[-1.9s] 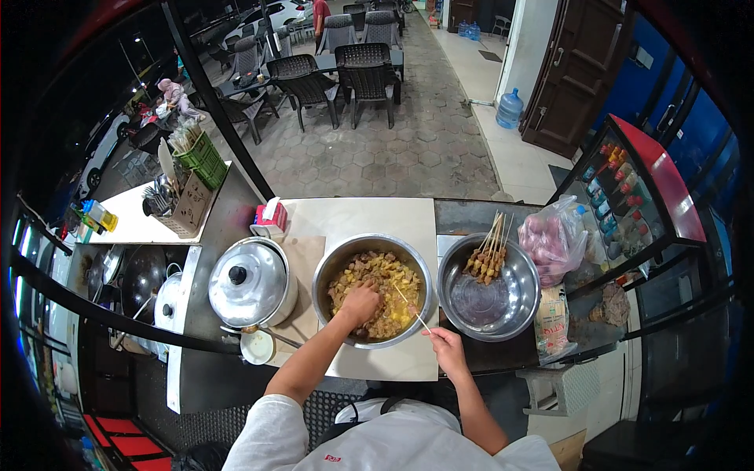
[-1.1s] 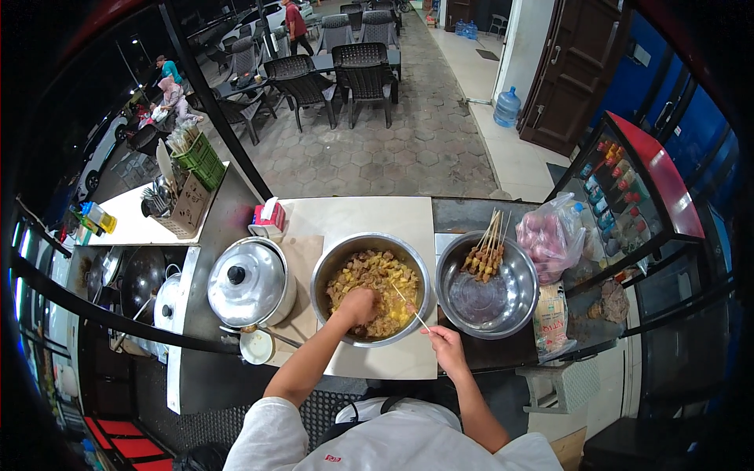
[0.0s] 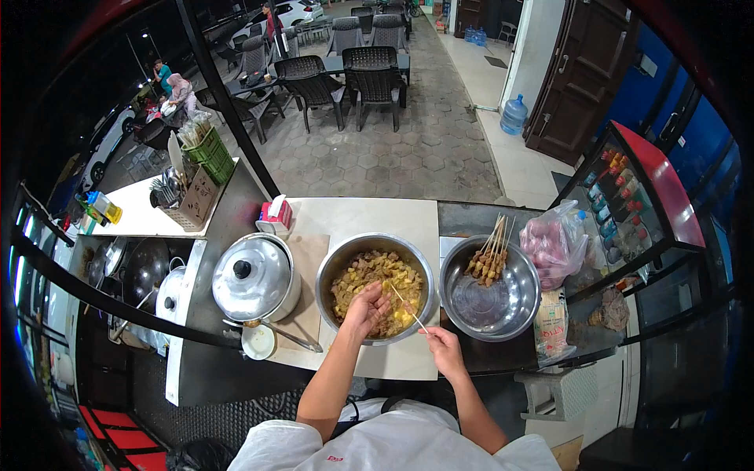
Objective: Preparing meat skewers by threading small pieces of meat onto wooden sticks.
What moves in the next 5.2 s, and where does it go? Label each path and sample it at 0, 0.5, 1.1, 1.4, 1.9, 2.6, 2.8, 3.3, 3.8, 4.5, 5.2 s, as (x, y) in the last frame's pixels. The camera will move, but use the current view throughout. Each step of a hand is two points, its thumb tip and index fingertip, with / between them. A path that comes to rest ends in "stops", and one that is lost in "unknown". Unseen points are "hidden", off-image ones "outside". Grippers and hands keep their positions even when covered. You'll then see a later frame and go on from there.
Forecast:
marinated meat piece: (382, 299) (381, 292) (383, 289) (383, 291) (384, 289) (388, 286) (388, 286) (387, 281) (386, 285) (390, 289) (383, 281)
left hand: (377, 288)/(380, 283) (381, 292)/(385, 280) (380, 285)/(386, 281) (379, 283)/(384, 280) (381, 284)/(384, 279) (387, 287)/(389, 279) (386, 285)/(389, 279) (379, 282)/(387, 281) (382, 284)/(391, 280) (387, 286)/(395, 284) (383, 281)/(388, 279)
right hand: (428, 336)/(420, 332) (430, 336)/(422, 333) (430, 339)/(422, 341) (430, 341)/(421, 343) (430, 339)/(422, 341) (430, 339)/(421, 339) (429, 339)/(420, 339) (427, 338)/(420, 335) (427, 341)/(421, 335) (426, 338)/(418, 335) (413, 329)/(407, 323)

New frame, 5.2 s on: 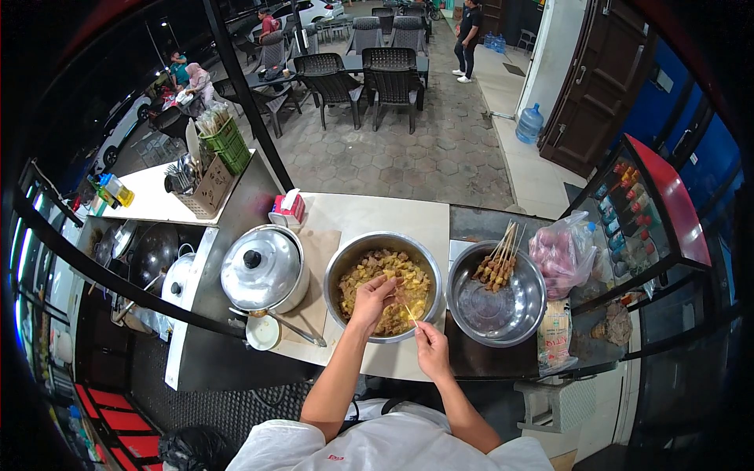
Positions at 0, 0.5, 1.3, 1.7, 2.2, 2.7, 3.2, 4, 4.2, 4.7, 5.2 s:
marinated meat piece: (392, 279) (392, 282) (389, 284) (391, 277) (392, 278) (390, 278) (396, 291) (397, 287) (395, 288) (397, 291) (397, 295)
left hand: (392, 280)/(397, 277) (386, 273)/(400, 275) (386, 279)/(398, 281) (380, 281)/(396, 280) (395, 286)/(399, 291) (397, 287)/(402, 291) (399, 289)/(403, 292) (397, 283)/(400, 287) (396, 283)/(400, 288) (380, 267)/(388, 273) (385, 272)/(391, 269)
right hand: (418, 329)/(413, 322) (417, 333)/(413, 326) (417, 329)/(406, 327) (418, 323)/(406, 321) (413, 321)/(404, 320) stops

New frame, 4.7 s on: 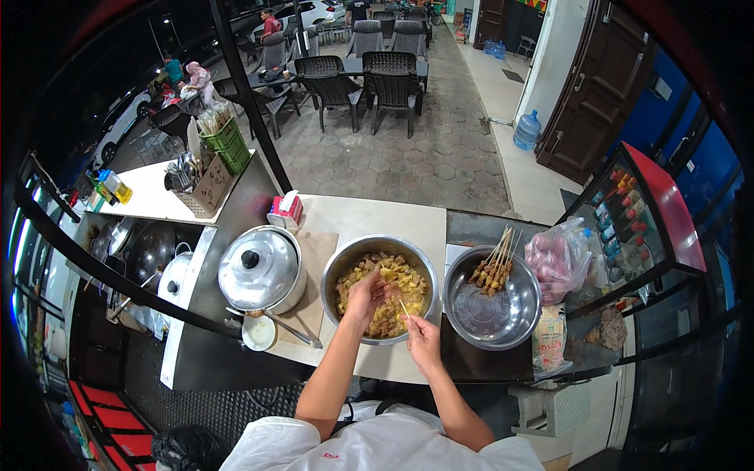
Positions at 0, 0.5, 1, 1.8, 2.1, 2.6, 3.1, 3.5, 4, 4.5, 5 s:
wooden skewer: (399, 300) (397, 303) (402, 302) (399, 302) (396, 304) (422, 304) (434, 304) (429, 302) (428, 302) stops
marinated meat piece: (395, 293) (394, 297) (397, 296) (393, 295) (390, 297) (419, 298) (431, 298) (427, 297) (426, 299) stops
left hand: (378, 269)/(386, 275) (382, 275)/(388, 272) (375, 275)/(386, 275) (380, 283)/(386, 283) (382, 284)/(385, 284) (370, 307)/(375, 296) (376, 311)/(380, 307) (374, 297)/(376, 294) (366, 290)/(369, 282) (374, 308)/(378, 299) (376, 291)/(375, 285)
right hand: (409, 320)/(401, 317) (408, 323)/(401, 320) (411, 322)/(404, 318) (410, 323)/(410, 315) (406, 324)/(407, 316) (431, 322)/(428, 316) (443, 323)/(439, 317) (440, 322)/(436, 316) (438, 321)/(434, 315) (438, 323)/(435, 317) (436, 327)/(432, 322)

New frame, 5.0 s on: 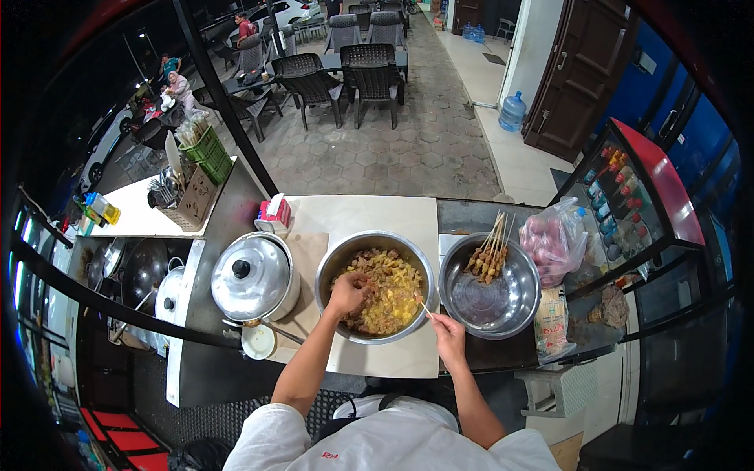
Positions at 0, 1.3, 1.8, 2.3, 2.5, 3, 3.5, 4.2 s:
left hand: (368, 288)/(367, 283) (378, 311)/(378, 310) (368, 299)/(374, 291) (392, 304)/(385, 301) (392, 301)/(386, 298) (385, 280)/(386, 279) (383, 287)/(388, 283) (383, 288)/(385, 281)

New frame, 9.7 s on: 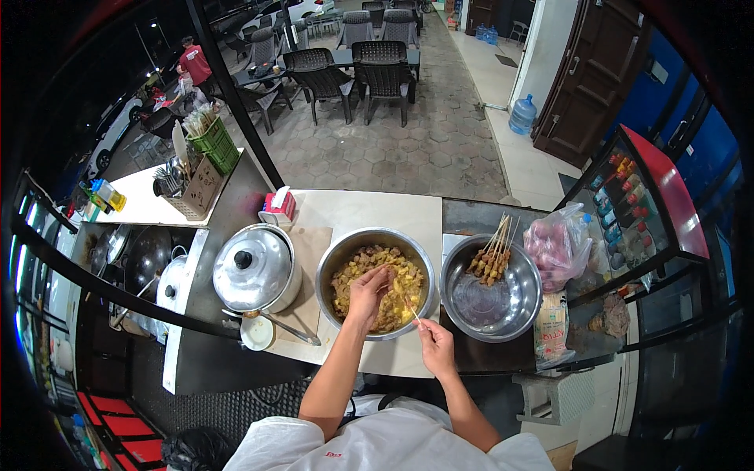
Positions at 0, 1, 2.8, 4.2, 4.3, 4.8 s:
wooden skewer: (406, 304) (407, 307) (390, 306) (529, 269) (525, 264) (510, 251)
marinated meat piece: (408, 305) (407, 308) (388, 301) hidden hidden hidden
left hand: (383, 271)/(390, 268) (386, 274)/(391, 273) (378, 279)/(381, 283) (370, 291)/(365, 288) (369, 294)/(364, 292) (369, 296)/(366, 294)
right hand: (421, 327)/(415, 323) (421, 332)/(416, 329) (400, 324)/(395, 321) (545, 268)/(544, 267) (543, 258)/(541, 257) (515, 229)/(515, 227)

